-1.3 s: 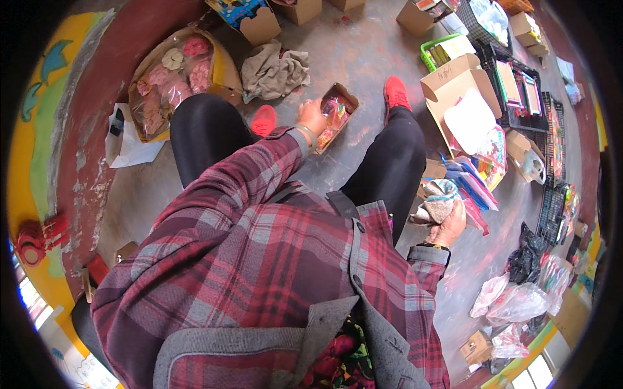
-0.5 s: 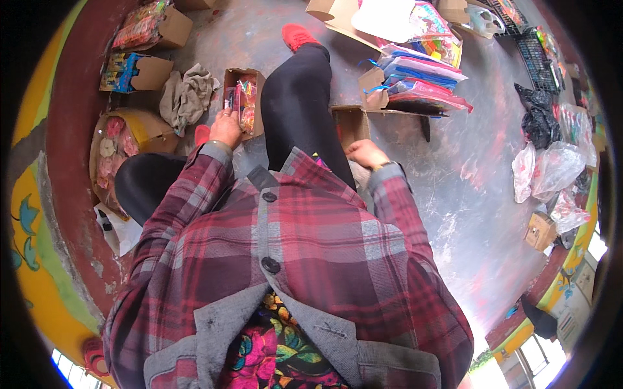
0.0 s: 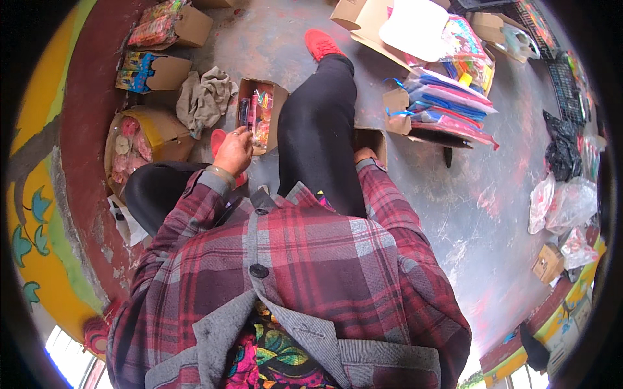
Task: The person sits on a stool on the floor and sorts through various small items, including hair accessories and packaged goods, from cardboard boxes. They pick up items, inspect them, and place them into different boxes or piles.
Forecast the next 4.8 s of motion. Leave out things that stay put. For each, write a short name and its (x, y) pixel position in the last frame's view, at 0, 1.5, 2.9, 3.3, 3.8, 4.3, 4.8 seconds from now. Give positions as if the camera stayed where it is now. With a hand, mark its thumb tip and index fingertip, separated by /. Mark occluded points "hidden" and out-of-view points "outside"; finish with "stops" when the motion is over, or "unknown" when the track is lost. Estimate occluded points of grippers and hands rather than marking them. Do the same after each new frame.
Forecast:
grey cloth with blue stripes: hidden (386, 196) (415, 199) (242, 230) (190, 176) (152, 193) (204, 208)
bunch of orange and green packets: hidden (393, 157) (419, 154) (169, 212) (160, 203) (154, 210) (169, 194)
left hand: (250, 142)/(251, 134) (256, 154)/(261, 146) (244, 128)/(252, 113) (172, 184)/(195, 161) (150, 170)/(166, 158) (146, 172)/(156, 170) (164, 160)/(174, 154)
right hand: (359, 157)/(362, 157) (392, 171)/(395, 168) (412, 163)/(405, 151) (194, 195)/(200, 184) (141, 129)/(148, 135) (164, 200)/(150, 190) (192, 197)/(187, 189)

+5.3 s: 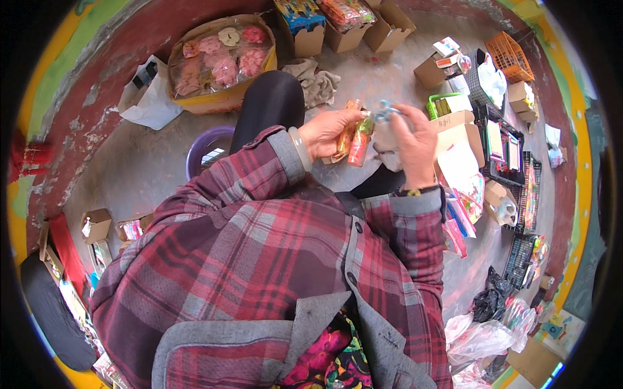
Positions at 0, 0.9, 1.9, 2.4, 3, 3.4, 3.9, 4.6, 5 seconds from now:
grey cloth with blue stripes: (387, 136) (412, 154) (407, 149) (405, 149) (410, 148) (411, 142) (368, 114) (376, 162) (418, 166)
small yellow-orange packet: hidden hidden hidden hidden (367, 127) (365, 122) (353, 137) (361, 119) (335, 109)
left hand: (362, 112)/(369, 118) (351, 133)/(344, 123) (354, 129)/(349, 123) (354, 139)/(348, 135) (372, 122)/(370, 130) (370, 108)/(380, 116) (357, 110)/(373, 114) (362, 111)/(371, 113) (338, 101)/(343, 103)
right hand: (395, 117)/(393, 109) (441, 146)/(434, 137) (433, 140)/(426, 133) (431, 139)/(423, 132) (439, 142)/(431, 131) (439, 136)/(436, 124) (365, 126)/(367, 113) (400, 147)/(397, 139) (446, 165)/(440, 152)

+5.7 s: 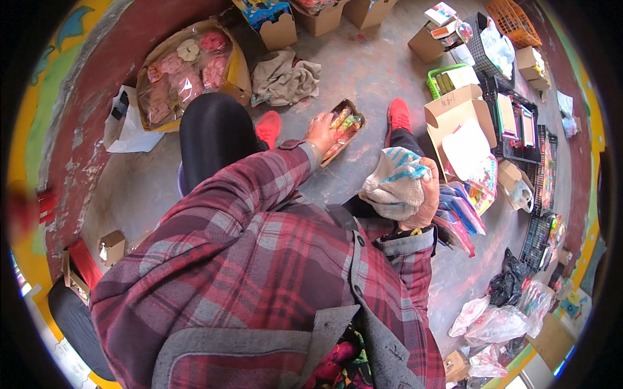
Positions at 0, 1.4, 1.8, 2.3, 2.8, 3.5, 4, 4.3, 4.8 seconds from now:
grey cloth with blue stripes: (394, 182) (389, 185) (388, 185) (375, 173) (383, 158) (396, 155) (400, 131) (331, 100) (290, 77)
small cardboard box of colorful packets: (340, 131) (337, 131) (335, 137) (344, 101) (347, 39) (333, 32) stops
bunch of orange and green packets: (348, 128) (348, 128) (341, 136) (350, 99) (352, 35) hidden hidden hidden hidden
small yellow-orange packet: (340, 120) (332, 123) (329, 133) (340, 97) hidden hidden hidden hidden hidden
left hand: (336, 130)/(334, 114) (325, 129)/(320, 117) (320, 135)/(322, 131) (324, 103)/(328, 101) (326, 32)/(327, 32) (303, 28)/(302, 37) (396, 125)/(403, 118) (329, 81)/(343, 81) (275, 47)/(316, 51)
right hand: (429, 174)/(422, 159) (421, 177)/(414, 162) (418, 178)/(409, 164) (392, 161)/(383, 154) (393, 161)/(385, 152) (403, 145)/(393, 138) (425, 140)/(415, 120) (463, 209)/(463, 184) (383, 243)/(391, 243)

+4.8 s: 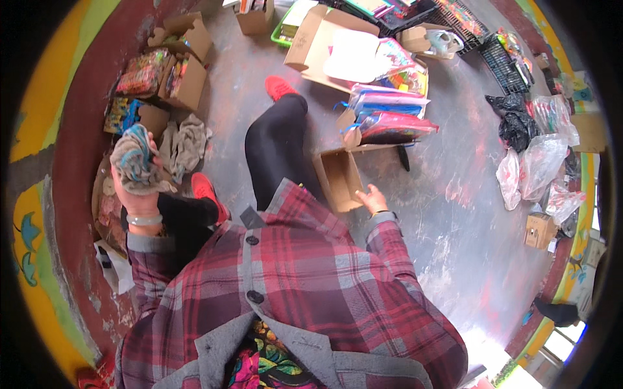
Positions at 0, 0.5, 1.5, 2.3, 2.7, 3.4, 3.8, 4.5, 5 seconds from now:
grey cloth with blue stripes: (138, 160) (180, 145) (206, 147) (197, 153) (182, 193) (127, 249) (155, 309) (122, 235) (150, 262)
small plain open cardboard box: (340, 180) (357, 189) stops
cardboard box of hair ties: hidden hidden hidden hidden (240, 350) (240, 350) (240, 350) (240, 350) (249, 338)
left hand: (115, 156)/(137, 132) (160, 136)/(183, 126) (188, 130)/(207, 123) (183, 139)/(201, 132) (165, 177)/(178, 161) (116, 262)/(111, 242) (150, 315)/(144, 306) (160, 299)/(154, 292) (257, 326)/(260, 323)
right hand: (358, 192)/(369, 185) (380, 204)/(380, 208) (391, 106)/(383, 94) (331, 100)/(327, 79) (162, 195)/(149, 171) (100, 238)/(105, 228) (119, 233)/(127, 233) (104, 228)/(113, 233) (125, 261)/(126, 260)

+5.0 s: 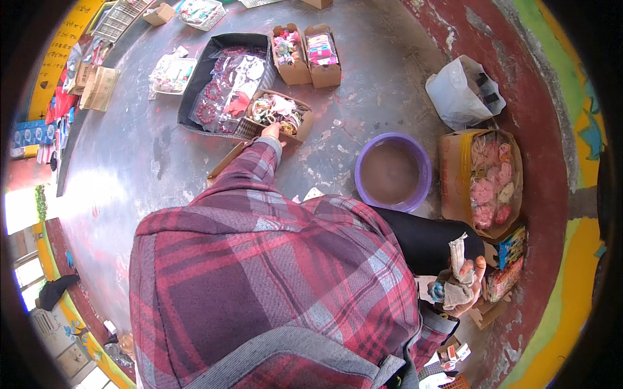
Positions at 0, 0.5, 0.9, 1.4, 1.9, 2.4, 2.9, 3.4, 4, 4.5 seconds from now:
grey cloth with blue stripes: (454, 282) (452, 288) (449, 294) (437, 322) (387, 386) (288, 356) hidden hidden hidden hidden
small plain open cardboard box: (321, 345) (321, 345) (321, 345) (321, 345) (321, 345) (321, 345) (314, 324) (366, 334) (366, 335) (429, 353)
cardboard box of hair ties: (279, 115) (282, 116) (302, 121) (387, 105) (538, 258) (450, 323) (422, 287) (428, 288) (431, 294) (423, 275)
left hand: (280, 125)/(278, 125) (277, 131)/(280, 126) (291, 135)/(292, 129) (350, 110)/(356, 100) (536, 214)/(535, 217) (451, 288)/(450, 288) (421, 257)/(422, 255) (423, 264)/(429, 258) (427, 270)/(435, 259) (410, 244)/(409, 243)
right hand: (480, 280)/(481, 259) (477, 290)/(477, 271) (473, 295)/(473, 279) (457, 329)/(462, 316) outside (303, 360)/(303, 358) (312, 314)/(308, 312) (366, 328)/(361, 327) (366, 324)/(361, 324) (429, 354)/(425, 355)

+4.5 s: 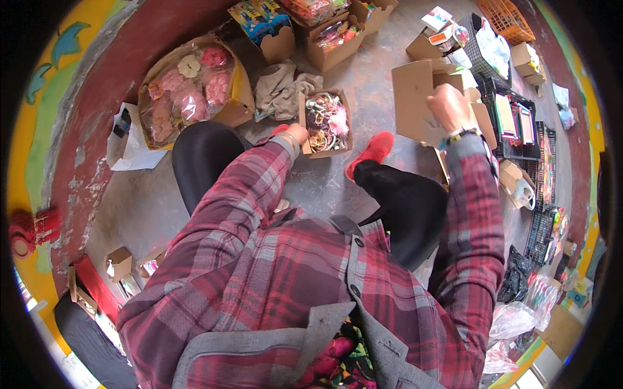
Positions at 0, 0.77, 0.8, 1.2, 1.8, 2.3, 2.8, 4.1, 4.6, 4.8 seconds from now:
grey cloth with blue stripes: hidden hidden hidden hidden (410, 185) (513, 259) (428, 264) (440, 186) (280, 84) (293, 96)
small plain open cardboard box: (428, 100) (332, 146) (327, 147) (333, 140) (335, 148) stops
cardboard box of hair ties: (326, 123) (286, 101) (287, 101) (281, 100) (333, 104) (513, 151) (420, 227) (424, 183) stops
left hand: (301, 139)/(302, 138) (258, 138)/(265, 126) (257, 138)/(265, 126) (254, 139)/(262, 124) (285, 141)/(293, 143) (466, 154)/(473, 145) (419, 207)/(428, 199) (399, 110)/(430, 114) (256, 72)/(275, 62) (273, 81)/(292, 74)
right hand: (432, 100)/(436, 103) (325, 129)/(326, 126) (325, 129)/(326, 126) (324, 132)/(327, 131) (386, 141)/(383, 137) (526, 227)/(521, 212) (435, 249)/(429, 244) (493, 176)/(478, 148) (342, 191)/(351, 191) (339, 183)/(344, 182)

